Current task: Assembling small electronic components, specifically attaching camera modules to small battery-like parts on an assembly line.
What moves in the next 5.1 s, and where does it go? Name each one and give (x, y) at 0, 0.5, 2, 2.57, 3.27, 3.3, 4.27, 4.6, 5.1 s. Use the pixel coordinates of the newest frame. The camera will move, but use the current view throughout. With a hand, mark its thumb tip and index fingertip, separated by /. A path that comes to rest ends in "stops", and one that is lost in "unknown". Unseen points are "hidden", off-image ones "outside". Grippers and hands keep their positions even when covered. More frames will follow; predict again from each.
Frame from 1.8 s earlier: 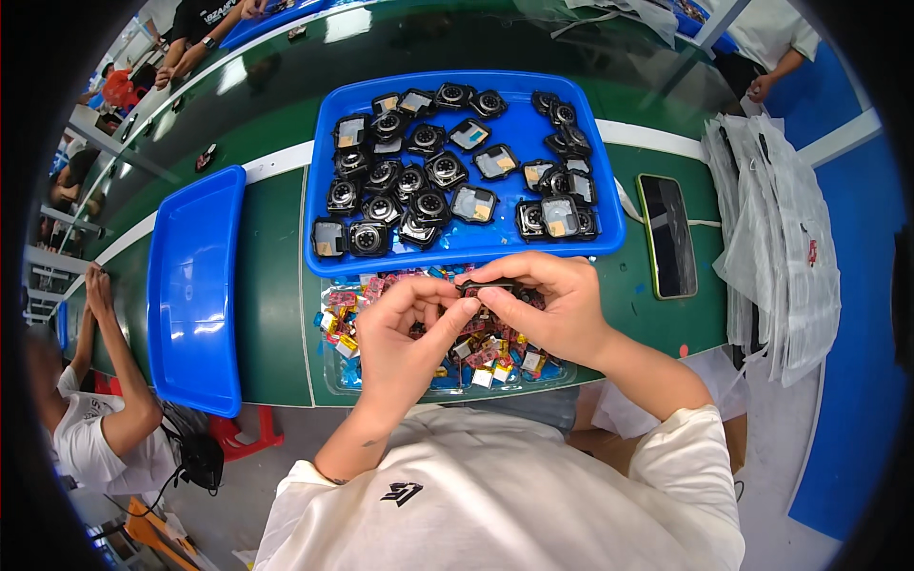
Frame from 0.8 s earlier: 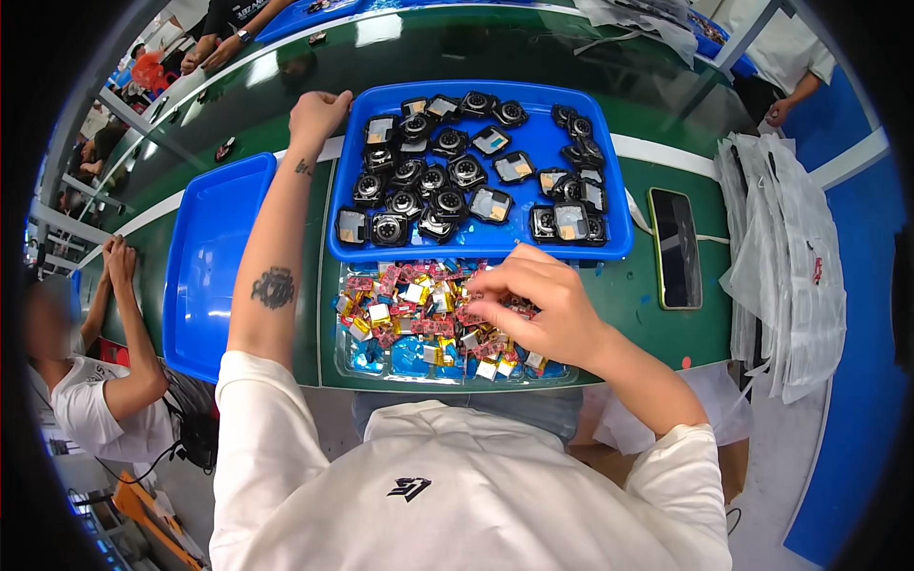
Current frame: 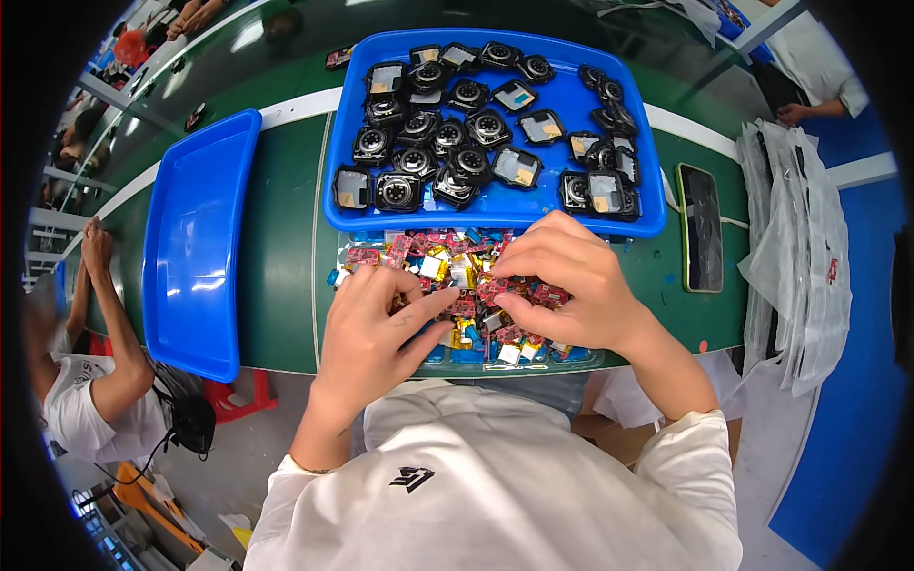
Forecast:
black watch case: (606, 193) (606, 193) (606, 193) (606, 193) (605, 191) (604, 190) (517, 266) (517, 262) (529, 247)
red circuit board with battery: (463, 303) (470, 306) (463, 303) (469, 305) (463, 309) (464, 308) (464, 286) (467, 287) (493, 240)
left hand: (443, 328)/(441, 303) (471, 321)/(475, 303) (492, 320)/(486, 296) (504, 312)/(503, 301) (494, 315)/(490, 312) (496, 314)/(491, 311) (497, 273)/(498, 266) (497, 276)/(497, 266) (487, 289)/(489, 266)
right hand: (507, 294)/(510, 275) (499, 316)/(499, 305) (518, 296)/(518, 285) (528, 295)/(526, 304) (607, 202)/(642, 196) (607, 202)/(639, 194) (518, 279)/(500, 248) (523, 269)/(504, 247) (535, 244)/(525, 226)

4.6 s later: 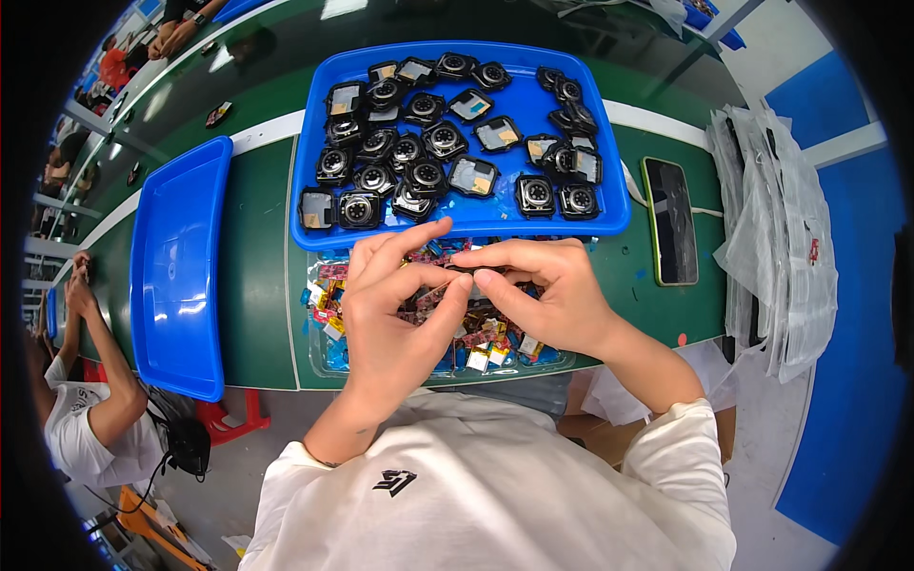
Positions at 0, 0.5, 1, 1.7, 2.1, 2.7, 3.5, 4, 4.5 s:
black watch case: (476, 270) (487, 254) (516, 269) (516, 269) (516, 269) (516, 269) (516, 269) (516, 269) (518, 260)
red circuit board with battery: (430, 297) (452, 250) (503, 241) (503, 241) (503, 241) (503, 241) (503, 241) (503, 241) (482, 256)
left hand: (458, 285)/(456, 275) (446, 298)/(444, 276) (449, 314)/(450, 297) (470, 347)/(459, 329) (456, 364)/(448, 347) (358, 379)/(298, 302) (186, 365)/(240, 275) (285, 321)/(291, 307) (421, 346)/(419, 332)
right hand: (482, 276)/(462, 256) (493, 251)/(482, 234) (720, 165)/(680, 112) (779, 155)/(704, 74) (703, 158)/(632, 105) (643, 235)/(589, 195) (607, 262)/(568, 227) (645, 252)/(650, 229) (505, 263)/(512, 250)

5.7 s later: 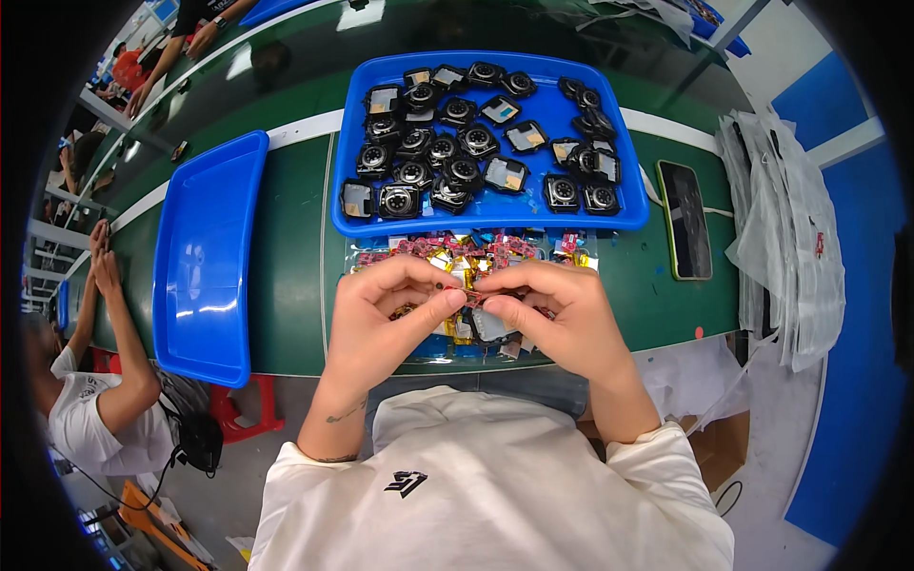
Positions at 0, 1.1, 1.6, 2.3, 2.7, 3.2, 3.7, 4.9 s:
black watch case: (493, 300) (473, 287) (479, 284) (464, 283) (443, 258) (302, 88) (317, 78) (317, 78)
red circuit board with battery: (473, 297) (467, 298) (470, 300) (460, 292) (445, 275) (302, 90) (315, 81) (315, 81)
left hand: (458, 298)/(456, 277) (453, 318)/(448, 312) (461, 324)/(456, 315) (452, 314)/(448, 302) (427, 260)/(421, 247) (278, 78)/(276, 85) outside (882, 303)/(764, 404)
right hand: (493, 304)/(486, 290) (494, 301)/(501, 285) (504, 297)/(506, 282) (493, 306)/(497, 296) (490, 287)/(500, 276) (358, 411)/(348, 388) (359, 351)/(351, 330) (358, 388)/(351, 376)

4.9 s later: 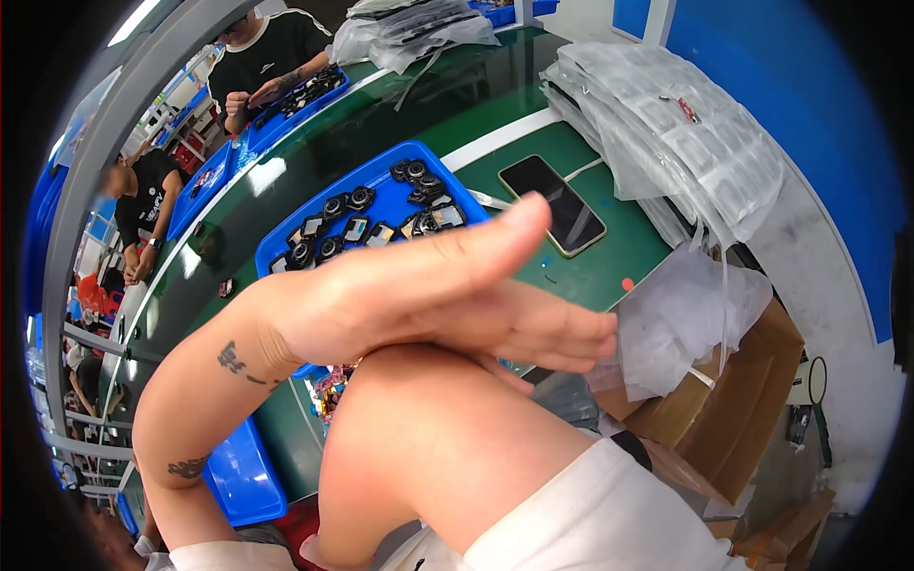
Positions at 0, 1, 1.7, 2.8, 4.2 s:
left hand: (512, 144)/(598, 336) (523, 497)/(528, 469) (486, 415)/(493, 420) (477, 419)/(485, 422) (478, 409)/(484, 412)
right hand: (375, 483)/(367, 476) (434, 510)/(424, 508) (559, 351)/(559, 343) (590, 343)/(582, 331) (567, 339)/(566, 335)

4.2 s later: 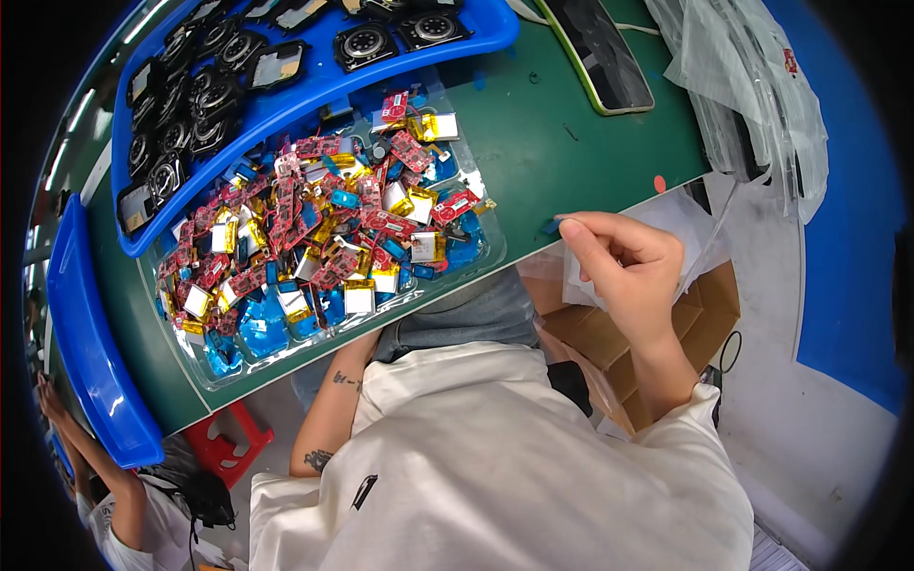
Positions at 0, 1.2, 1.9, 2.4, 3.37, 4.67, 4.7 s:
translucent white plastic bag: (657, 236) (657, 236) (657, 236) (661, 257) (640, 269) (679, 238) (679, 238)
left hand: (387, 280)/(393, 284) (388, 280)/(393, 284) (393, 280)/(393, 284) (395, 277)/(395, 283) (396, 265)/(400, 272) (324, 316)/(301, 308) (322, 317)/(302, 312)
right hand: (568, 228)/(565, 222) (580, 243)/(584, 238) (625, 229)/(640, 226) (720, 251)/(720, 257) (659, 243)/(651, 224) (525, 344)/(513, 322) (495, 341)/(481, 320)

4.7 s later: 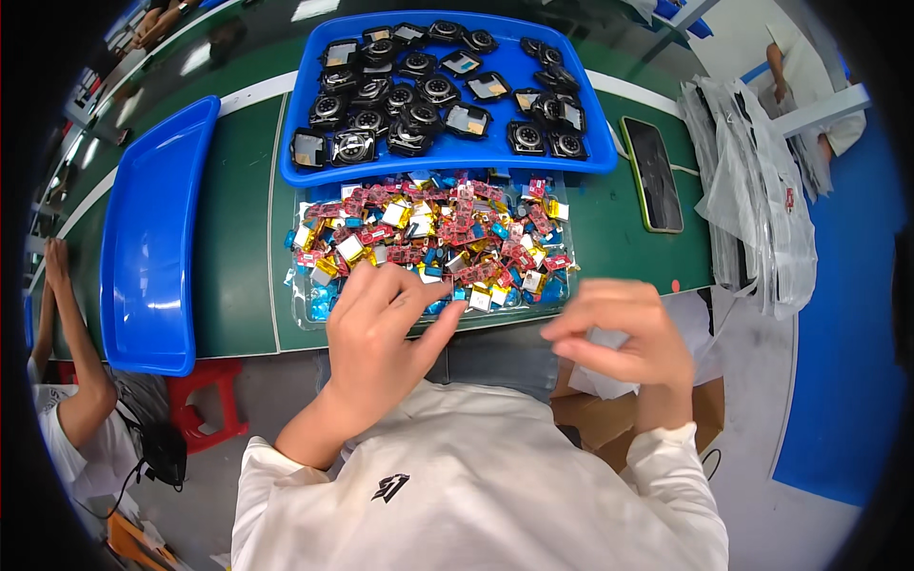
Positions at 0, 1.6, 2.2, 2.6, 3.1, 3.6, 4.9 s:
black watch case: (468, 121) (468, 121) (468, 121) (468, 121) (466, 130) (434, 199) (430, 207)
red circuit board with battery: hidden (416, 208) (405, 222) (382, 210) stops
left hand: (444, 303)/(440, 290) (443, 222)/(433, 209) (441, 227)/(442, 211) (423, 211)/(420, 205) (423, 224)/(424, 214) (418, 204)/(414, 201) (409, 209)/(413, 204)
right hand: (564, 351)/(559, 336) (468, 194)/(463, 181) (474, 191)/(478, 214) (453, 216)/(452, 206) (482, 126)/(491, 107) (449, 211)/(433, 178) (438, 216)/(424, 187)

